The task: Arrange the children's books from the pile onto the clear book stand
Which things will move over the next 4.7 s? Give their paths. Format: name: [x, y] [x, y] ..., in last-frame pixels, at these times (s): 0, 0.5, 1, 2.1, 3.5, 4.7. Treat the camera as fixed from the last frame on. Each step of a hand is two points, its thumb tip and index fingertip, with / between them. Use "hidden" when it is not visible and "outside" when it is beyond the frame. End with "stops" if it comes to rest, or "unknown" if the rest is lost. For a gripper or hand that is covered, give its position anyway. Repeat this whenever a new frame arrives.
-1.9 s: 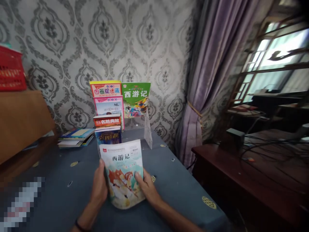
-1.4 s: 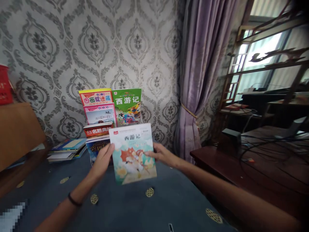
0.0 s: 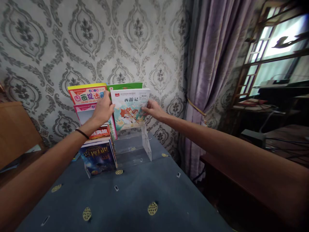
white Journey to the West picture book: [130, 109] [130, 116] [129, 119] stops
left hand: [113, 106]/[114, 96] [114, 107]/[117, 99] [114, 105]/[116, 104] stops
right hand: [140, 109]/[140, 105] [139, 113]/[140, 110] [140, 116]/[140, 115] [141, 112]/[142, 113] stops

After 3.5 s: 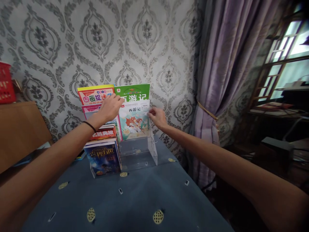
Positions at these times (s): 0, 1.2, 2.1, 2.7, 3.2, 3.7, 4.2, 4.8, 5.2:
left hand: [118, 105]/[122, 105] [120, 105]/[122, 105] [121, 105]/[124, 104] [122, 104]/[124, 104] [123, 106]/[126, 104] [122, 106]/[126, 104] [120, 105]/[124, 104] [120, 108]/[123, 107] [117, 125]/[125, 119]

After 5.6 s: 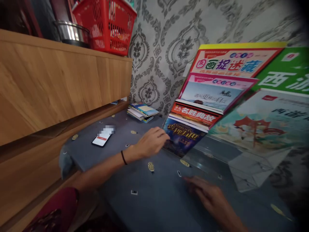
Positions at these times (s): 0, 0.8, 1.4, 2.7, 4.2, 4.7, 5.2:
blue picture book with cartoon carp: [145, 110] [147, 107] [144, 110] [134, 173] [142, 175] [142, 178] [143, 178]
left hand: [165, 140]/[168, 140] [151, 117]/[149, 112] [146, 117]/[145, 117] [115, 204]/[125, 192] [128, 216]/[143, 187] [158, 172]/[160, 158] [133, 226]/[145, 191]
right hand: [193, 185]/[182, 181] [156, 168]/[148, 169] [154, 167]/[147, 168] [114, 165]/[111, 153] [145, 187]/[149, 164] [162, 176]/[165, 160] [152, 181]/[148, 168]

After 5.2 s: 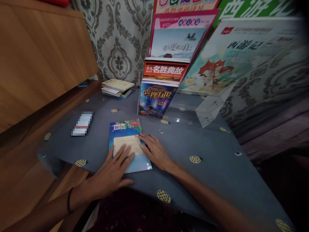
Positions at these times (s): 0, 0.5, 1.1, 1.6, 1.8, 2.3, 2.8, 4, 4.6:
blue picture book with cartoon carp: [128, 145] [125, 159] [125, 163] [119, 150] [127, 147] [132, 146] [134, 144] [134, 145] [128, 148]
left hand: [132, 182]/[136, 155] [106, 182]/[125, 168] [102, 190]/[117, 179] [104, 109]/[103, 118] [113, 113]/[111, 119] [143, 175]/[141, 151] [140, 168]/[142, 150] [140, 170]/[141, 149] [122, 136]/[124, 128]
right hand: [140, 145]/[135, 137] [137, 182]/[129, 162] [143, 166]/[131, 156] [138, 154]/[136, 159] [137, 147]/[136, 151] [145, 138]/[139, 145] [148, 137]/[139, 144] [150, 150]/[143, 148] [142, 161]/[139, 151]

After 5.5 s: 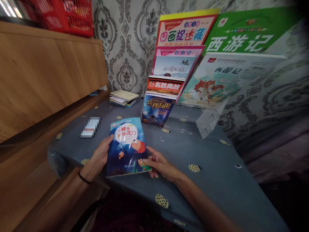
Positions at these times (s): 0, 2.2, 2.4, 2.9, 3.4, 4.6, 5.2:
blue picture book with cartoon carp: [127, 147] [182, 127] [179, 131] [182, 132] [197, 124] [238, 64] [227, 73]
left hand: [117, 136]/[119, 137] [164, 132]/[163, 123] [166, 135]/[165, 131] [165, 130]/[164, 126] [177, 118]/[178, 112] [209, 68]/[206, 69] [207, 66]/[211, 53]
right hand: [141, 160]/[140, 147] [188, 149]/[188, 144] [191, 155]/[191, 150] [201, 147]/[198, 143] [215, 137]/[213, 136] [246, 81]/[253, 75] [237, 89]/[241, 85]

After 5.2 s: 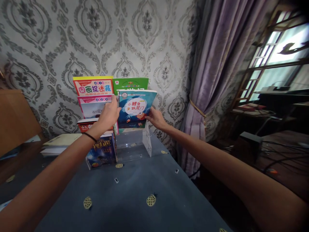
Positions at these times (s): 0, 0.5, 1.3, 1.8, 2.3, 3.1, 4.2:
left hand: [119, 108]/[118, 100] [117, 104]/[119, 96] [116, 103]/[115, 100] [116, 100]/[116, 101] [115, 98]/[114, 95] [116, 101]/[117, 99] [118, 101]/[118, 99]
right hand: [146, 117]/[146, 114] [146, 114]/[145, 112] [146, 114]/[144, 112] [145, 115]/[143, 115] [146, 117]/[145, 114] [142, 89]/[142, 97] [135, 96]/[134, 100]

